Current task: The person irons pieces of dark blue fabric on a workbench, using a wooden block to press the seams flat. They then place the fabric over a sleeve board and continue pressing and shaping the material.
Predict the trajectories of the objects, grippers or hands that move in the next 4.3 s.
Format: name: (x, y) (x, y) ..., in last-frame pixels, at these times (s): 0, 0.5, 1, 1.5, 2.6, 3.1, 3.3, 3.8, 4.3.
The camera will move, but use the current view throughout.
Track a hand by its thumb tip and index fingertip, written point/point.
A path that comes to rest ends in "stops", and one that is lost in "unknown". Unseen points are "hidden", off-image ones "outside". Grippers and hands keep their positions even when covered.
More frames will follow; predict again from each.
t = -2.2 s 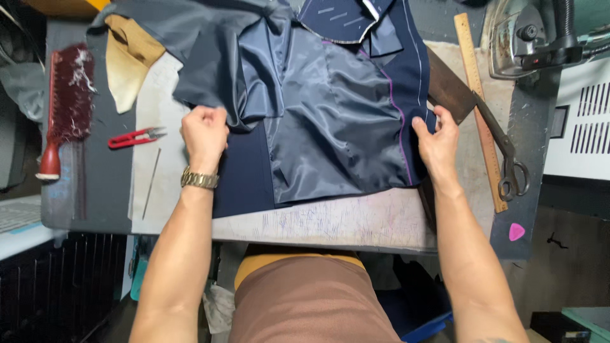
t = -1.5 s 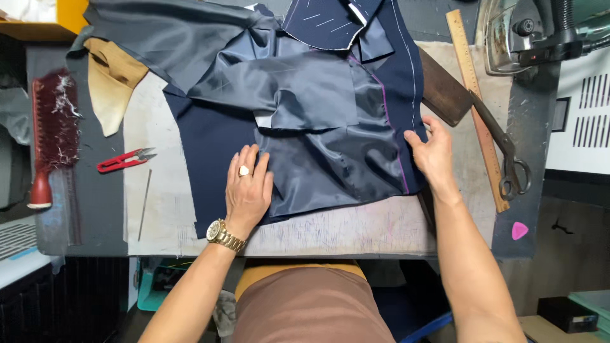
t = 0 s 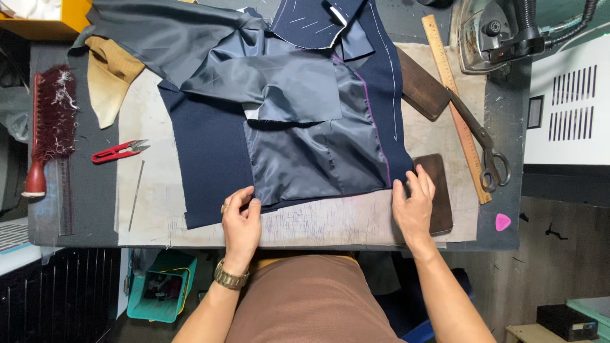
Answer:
left hand: (256, 202)/(252, 189) (258, 201)/(250, 190) (257, 205)/(248, 191) (279, 153)/(273, 134) (286, 127)/(284, 104) (297, 135)/(298, 110) (297, 150)/(301, 127) (260, 188)/(256, 165) (252, 213)/(250, 193)
right hand: (397, 182)/(407, 174) (393, 174)/(411, 164) (397, 158)/(413, 146) (296, 131)/(299, 134) (334, 76)/(337, 66) (304, 135)/(306, 120) (343, 107)/(352, 95) (339, 121)/(347, 107) (281, 226)/(281, 211)

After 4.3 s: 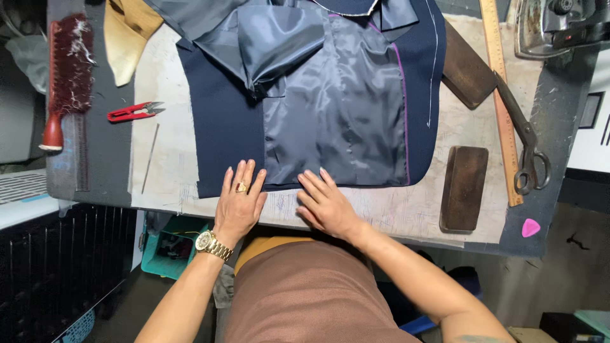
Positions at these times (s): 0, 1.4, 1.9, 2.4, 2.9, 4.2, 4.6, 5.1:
left hand: (266, 191)/(265, 170) (242, 117)/(249, 103) (275, 68)/(294, 60) (238, 96)/(227, 77) (272, 122)/(276, 107) (273, 166)/(275, 143) (244, 151)/(251, 141) (255, 102)/(258, 104)
right hand: (295, 207)/(296, 192) (436, 93)/(455, 84) (434, 95)/(450, 90) (436, 106)/(454, 93) (272, 61)/(280, 27) (363, 153)/(370, 143) (304, 194)/(300, 191) (287, 193)/(284, 189)

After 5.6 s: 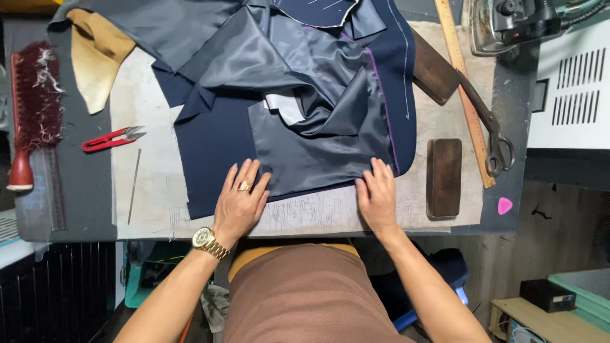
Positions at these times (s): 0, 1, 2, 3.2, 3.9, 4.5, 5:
left hand: (268, 190)/(269, 173) (240, 118)/(237, 105) (252, 109)/(252, 112) stops
right hand: (357, 179)/(363, 172) (262, 219)/(262, 211) (268, 220)/(269, 215) (263, 197)/(262, 196) (261, 200)/(257, 200) (259, 189)/(256, 186) (307, 224)/(302, 213)

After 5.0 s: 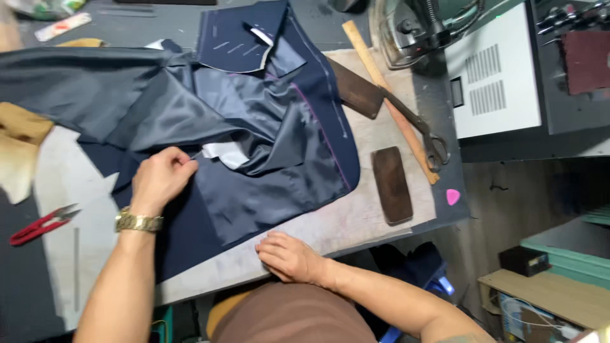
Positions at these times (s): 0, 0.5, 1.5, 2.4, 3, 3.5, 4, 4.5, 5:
navy jacket piece with grey lining: (238, 138) (224, 140) (224, 140) (224, 140) (224, 140) (224, 140) (224, 140) (222, 145) (230, 141)
steam iron with teal hose: (415, 27) (415, 27) (415, 27) (415, 27) (415, 27) (415, 27) (406, 34) (315, 239) (215, 270)
left hand: (193, 166)/(189, 168) (209, 188)/(198, 172) (165, 232)/(163, 222) (213, 238)/(203, 217) (199, 191)/(189, 171) (156, 220)/(158, 211) (180, 178)/(188, 185) (178, 163)/(179, 158) (195, 171)/(195, 169)
right hand: (266, 265)/(260, 255) (283, 199)/(284, 184) (414, 53)/(424, 49) (307, 206)/(308, 194) (329, 189)/(333, 177) unknown

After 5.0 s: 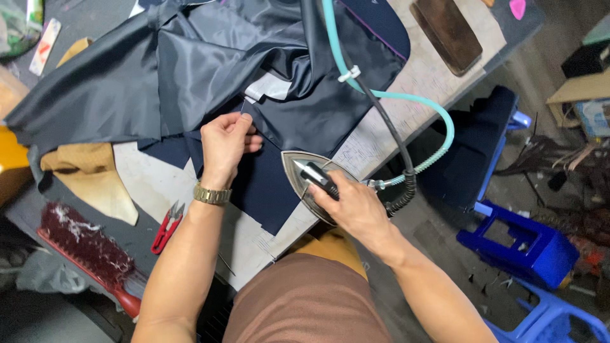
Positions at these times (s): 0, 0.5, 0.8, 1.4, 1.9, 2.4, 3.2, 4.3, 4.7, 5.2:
steam iron with teal hose: (326, 187) (312, 177) (308, 173) (299, 165) (293, 158) (293, 157) (288, 153) (275, 139) (271, 139) (266, 139)
dark brown wooden block: (448, 33) (448, 33) (448, 33) (448, 33) (448, 33) (448, 33) (448, 33) (448, 33) (440, 49) outside
left hand: (250, 118)/(247, 118) (247, 118)/(239, 125) (243, 116)/(238, 123) (244, 115)/(238, 122) (243, 114)/(237, 122) (245, 113)/(238, 121) (244, 112)/(238, 120) (368, 11)/(337, 20) (435, 39)/(453, 24) (362, 23)/outside
right hand: (315, 186)/(326, 182) (293, 178)/(313, 185) (289, 173)/(309, 180) (276, 168)/(300, 175) (273, 159)/(295, 166) (272, 160)/(294, 166) (268, 161)/(290, 166) (229, 149)/(257, 149) (237, 140)/(267, 138) (225, 157)/(257, 151)

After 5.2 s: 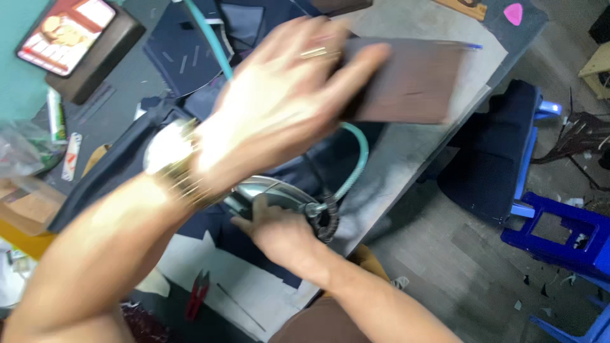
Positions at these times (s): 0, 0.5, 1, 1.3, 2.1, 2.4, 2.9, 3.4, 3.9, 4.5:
steam iron with teal hose: (272, 202) (297, 228) (410, 275) (442, 201) (442, 103) stops
dark brown wooden block: (386, 81) (243, 186) (281, 209) (272, 209) (252, 262) (265, 275) (262, 282) (263, 284) (262, 278) (250, 269)
left hand: (337, 105)/(374, 49) (231, 217)/(234, 178) (276, 231)/(285, 202) (293, 219)/(272, 204) (282, 266)/(250, 268) (287, 278)/(268, 271) (273, 267)/(263, 259) (306, 224)/(296, 215) (280, 269)/(254, 270) (265, 253)/(253, 249)
right hand: (236, 226)/(266, 213) (271, 249)/(298, 240) (397, 278)/(414, 273) (434, 185)/(447, 190) (449, 136)/(456, 101) (365, 214)/(355, 205) (336, 238)/(329, 231) (286, 169)/(279, 162) (320, 184)/(315, 175) (335, 243)/(330, 237)

